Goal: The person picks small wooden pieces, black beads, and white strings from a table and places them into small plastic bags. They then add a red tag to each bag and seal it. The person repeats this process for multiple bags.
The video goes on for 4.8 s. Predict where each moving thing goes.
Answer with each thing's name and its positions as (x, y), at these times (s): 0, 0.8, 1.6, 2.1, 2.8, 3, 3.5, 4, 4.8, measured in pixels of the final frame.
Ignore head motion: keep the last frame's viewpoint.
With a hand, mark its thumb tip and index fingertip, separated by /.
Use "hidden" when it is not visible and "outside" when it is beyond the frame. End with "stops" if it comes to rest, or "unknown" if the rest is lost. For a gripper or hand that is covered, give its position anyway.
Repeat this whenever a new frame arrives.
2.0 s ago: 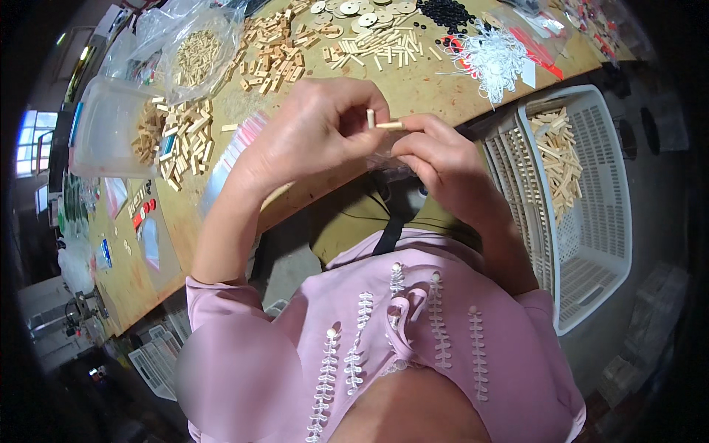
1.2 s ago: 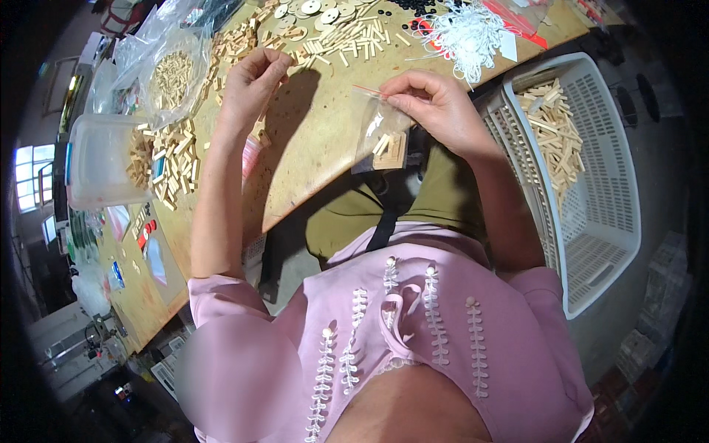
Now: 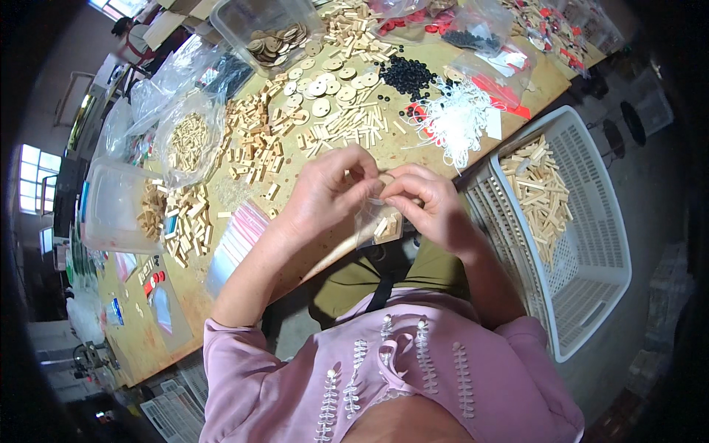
small clear zip bag: (379, 221) (419, 185) (401, 135) (401, 129) (388, 137) (387, 135) (393, 139) (397, 142) (364, 169)
few thick wooden pegs: hidden hidden hidden hidden hidden hidden (337, 49) (346, 45) (362, 112)
left hand: (375, 182)/(369, 174) (349, 64)/(360, 54) (363, 58)/(373, 53) (368, 70)/(373, 57) (339, 59)/(339, 56) (326, 54)/(319, 53) (343, 55)/(333, 54) (355, 53)/(346, 49) (343, 122)/(344, 117)
right hand: (391, 201)/(389, 196) (433, 182)/(429, 172) (412, 127)/(409, 121) (410, 124)/(407, 116) (397, 138)/(395, 130) (397, 137)/(395, 130) (403, 136)/(404, 130) (408, 135)/(406, 128) (387, 162)/(382, 157)

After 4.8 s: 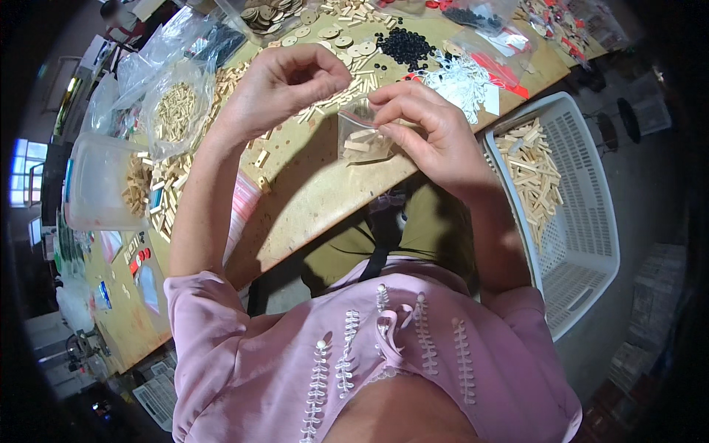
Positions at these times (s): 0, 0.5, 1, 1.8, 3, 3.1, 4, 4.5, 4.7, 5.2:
small clear zip bag: (363, 134) (381, 172) (410, 148) (405, 158) (404, 165) (406, 168) (366, 214) (367, 213) (365, 213) (373, 216)
few thick wooden pegs: (360, 80) (375, 160) hidden hidden hidden hidden hidden hidden hidden hidden
handful of black beads: hidden hidden (398, 49) (402, 49) (362, 110) (356, 123) (325, 176) (328, 176) (328, 177) (334, 184)
left hand: (343, 85)/(345, 81) (379, 178)/(387, 162) (378, 71)/(377, 75) (399, 56)/(396, 42) (319, 91)/(373, 73) (313, 105)/(366, 84) (287, 155)/(346, 132) unknown
right hand: (387, 128)/(383, 122) (406, 154)/(400, 149) (427, 120)/(426, 115) (416, 133)/(415, 126) (427, 137)/(425, 134) (430, 144)/(427, 139) (377, 205)/(344, 180) (380, 204)/(350, 182) (377, 205)/(349, 183) (359, 178)/(347, 159)

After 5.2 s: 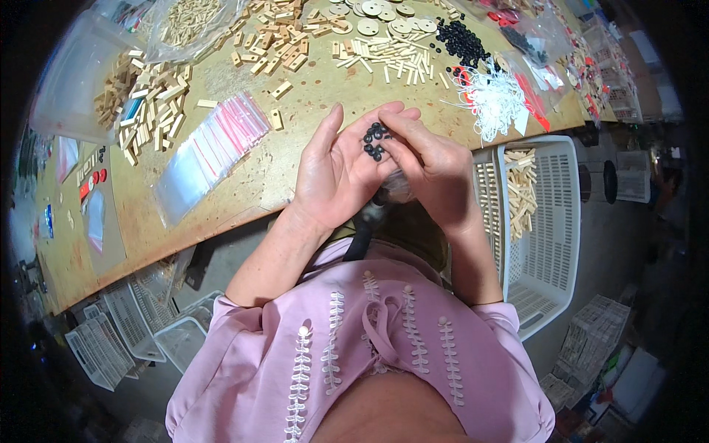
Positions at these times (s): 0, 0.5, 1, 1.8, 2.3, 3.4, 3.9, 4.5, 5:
small clear zip bag: (397, 188) (397, 186) (408, 186) (437, 182) (385, 178) (437, 205) (442, 182) (423, 137) (432, 140)
handful of black beads: (374, 141) (373, 142) (376, 138) (333, 122) (361, 148) hidden (445, 185) (424, 134) (427, 142)
left hand: (334, 104)/(399, 105) (333, 104)/(401, 107) (338, 102)/(401, 105) (307, 98)/(347, 87) (317, 117)/(380, 113) (431, 207)/(434, 198) (445, 166)/(443, 167) (410, 101)/(406, 106) (411, 116)/(406, 114)
right hand: (391, 144)/(389, 120) (391, 142)/(394, 132) (399, 135)/(408, 124) (469, 173)/(473, 156) (386, 213)/(385, 197) (452, 205)/(456, 198) (468, 176)/(471, 167) (518, 134)/(521, 123) (517, 134)/(521, 126)

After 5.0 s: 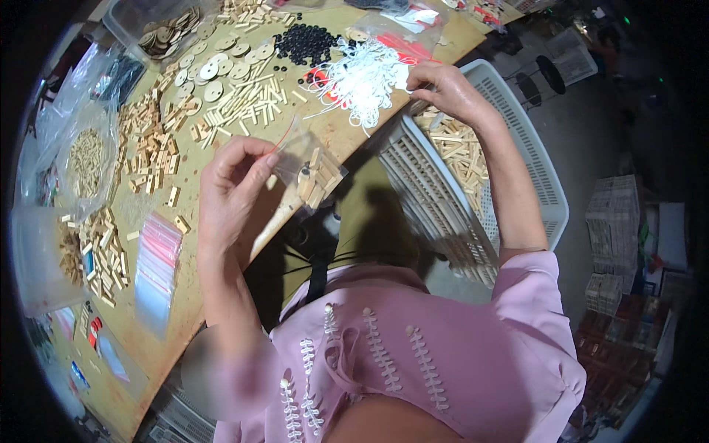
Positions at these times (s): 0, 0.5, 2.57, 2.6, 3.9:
small clear zip bag: (309, 166) (311, 162) (297, 177) (297, 175) (300, 166)
red flag tag: (412, 60) (412, 53) (272, 177) (271, 176) (266, 149)
left hand: (276, 158)/(273, 158) (285, 161)/(283, 157) (287, 175)/(271, 173) (286, 177)/(271, 176) (294, 204)/(290, 175)
right hand: (414, 93)/(414, 83) (427, 62)/(426, 54) (283, 128)/(283, 135) (285, 124)/(284, 133) (307, 12)/(314, 3)

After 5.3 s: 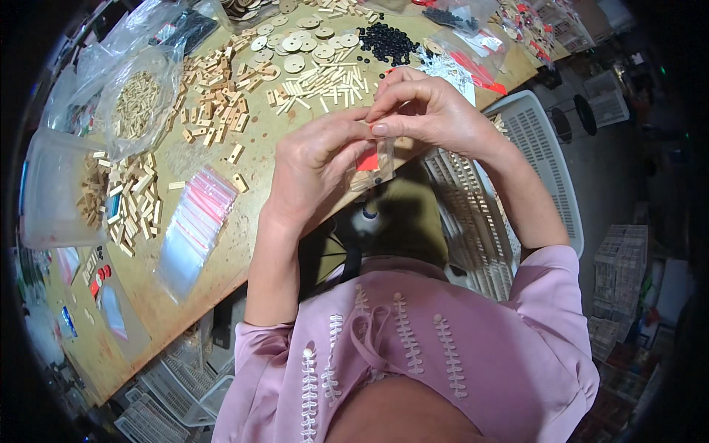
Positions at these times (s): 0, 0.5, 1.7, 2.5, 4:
small clear zip bag: (371, 162) (376, 155) (367, 149) (365, 143) (376, 150)
red flag tag: (367, 157) (371, 155) (368, 141) (380, 108) (377, 149)
left hand: (366, 144)/(369, 132) (362, 145)/(367, 132) (363, 140)/(359, 127) (380, 158)/(376, 114) (363, 122)/(371, 123)
right hand: (379, 127)/(377, 120) (376, 109)/(376, 109) (392, 129)/(367, 111) (385, 109)/(377, 96) (389, 127)/(399, 124)

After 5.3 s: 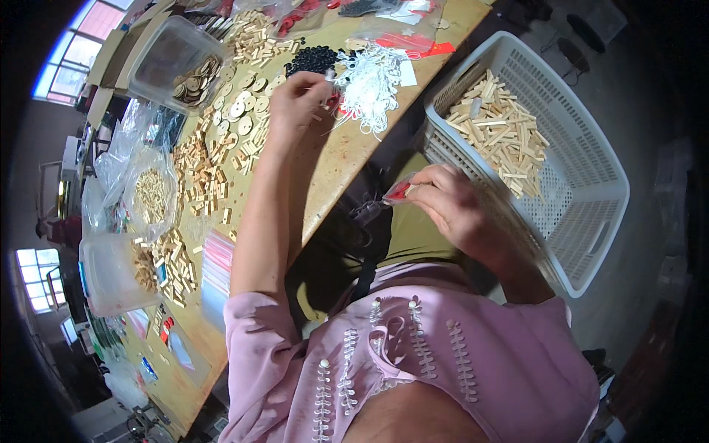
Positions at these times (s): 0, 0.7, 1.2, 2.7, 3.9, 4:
small clear zip bag: (399, 194) (345, 215) (320, 241) (330, 240) (351, 234) (381, 244)
handful of black beads: hidden hidden hidden hidden (343, 218) (365, 239)
red flag tag: (399, 192) (344, 209) (318, 238) (332, 244) (351, 250) (383, 256)
red plastic disc: hidden hidden hidden hidden (377, 239) (404, 239)
white string loop: (333, 80) (344, 211) (321, 238) hidden (370, 256) (404, 255)
left hand: (326, 87)/(324, 84) (337, 235)/(333, 221) (321, 259)/(300, 224) (295, 258)/(298, 260) (299, 241)/(267, 209) (281, 240)/(262, 218)
right hand: (418, 206)/(413, 199) (361, 223)/(349, 216) (344, 243)/(332, 239) (343, 218)/(341, 217) (350, 233)/(342, 220) (370, 237)/(370, 228)

